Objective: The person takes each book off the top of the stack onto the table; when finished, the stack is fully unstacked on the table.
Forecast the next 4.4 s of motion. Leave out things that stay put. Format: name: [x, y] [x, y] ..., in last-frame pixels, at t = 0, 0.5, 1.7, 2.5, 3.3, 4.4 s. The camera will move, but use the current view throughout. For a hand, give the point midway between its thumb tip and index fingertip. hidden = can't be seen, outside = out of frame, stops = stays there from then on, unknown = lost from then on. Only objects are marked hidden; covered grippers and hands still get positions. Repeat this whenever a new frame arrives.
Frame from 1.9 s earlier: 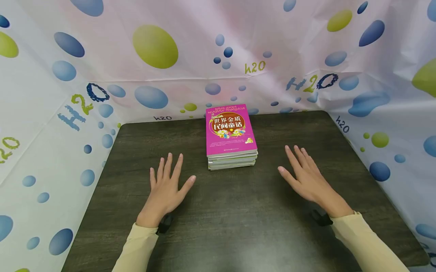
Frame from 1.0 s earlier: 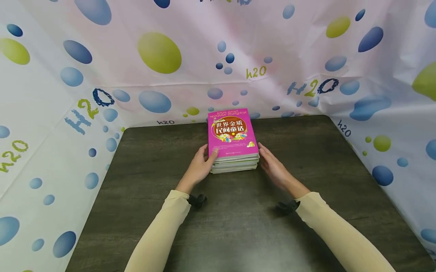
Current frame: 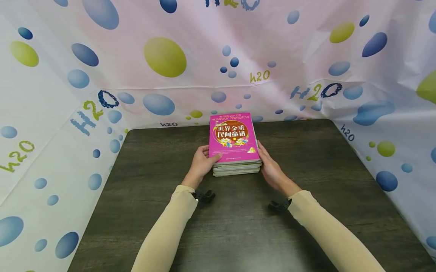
pink book: [234, 138] [228, 140] [173, 135] [145, 145] [143, 150] [145, 153]
left hand: [215, 150] [209, 150] [152, 149] [120, 156] [120, 163] [140, 144]

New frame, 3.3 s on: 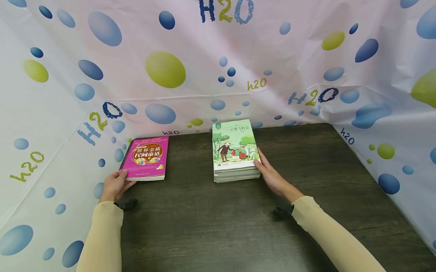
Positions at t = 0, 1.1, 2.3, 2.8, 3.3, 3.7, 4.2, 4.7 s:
pale mint-green book: [234, 144] [234, 144] [234, 144] [234, 144] [238, 145] [236, 145] [235, 146] [225, 148]
left hand: [123, 171] [142, 151] [190, 142] [210, 148] [216, 153] [217, 156] [215, 156] [206, 154]

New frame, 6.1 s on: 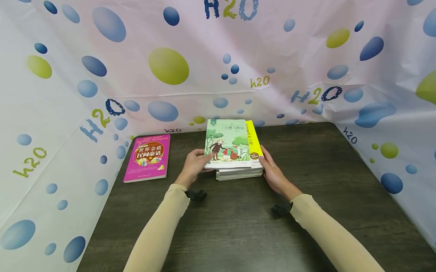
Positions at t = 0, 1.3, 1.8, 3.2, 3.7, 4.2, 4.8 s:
pale mint-green book: [227, 142] [189, 147] [190, 150] [191, 154] stops
left hand: [210, 152] [171, 156] [172, 159] [171, 162] [169, 163] [168, 163] [185, 157]

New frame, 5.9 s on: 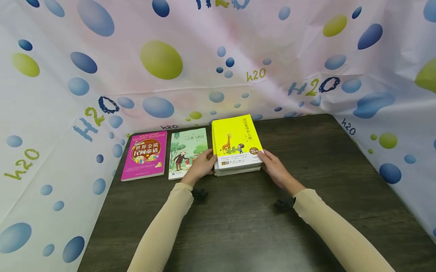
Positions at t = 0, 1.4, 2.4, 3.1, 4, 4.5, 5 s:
yellow book with giraffe: [236, 140] [256, 134] [277, 134] [275, 138] [273, 140] [266, 139] [266, 139]
right hand: [258, 150] [283, 143] [303, 146] [300, 149] [306, 152] [290, 141] [271, 140]

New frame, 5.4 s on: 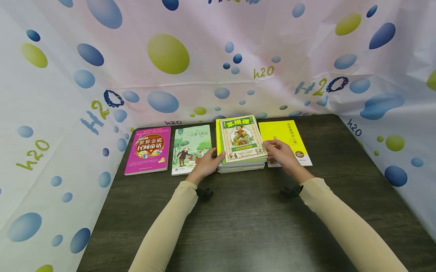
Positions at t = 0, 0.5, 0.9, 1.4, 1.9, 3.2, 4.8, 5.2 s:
cream book with green title: [243, 138] [241, 137] [242, 137] [243, 139] [250, 140] [284, 132] hidden [333, 142]
right hand: [265, 141] [260, 143] [260, 144] [261, 144] [269, 142] [305, 138] unknown

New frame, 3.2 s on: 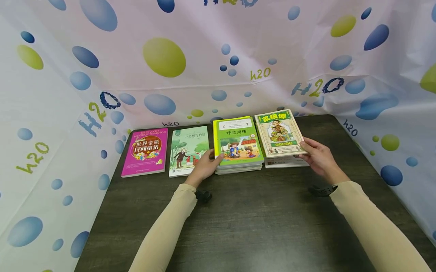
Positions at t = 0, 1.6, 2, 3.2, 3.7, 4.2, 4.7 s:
cream book with green title: [281, 133] hidden [330, 143] stops

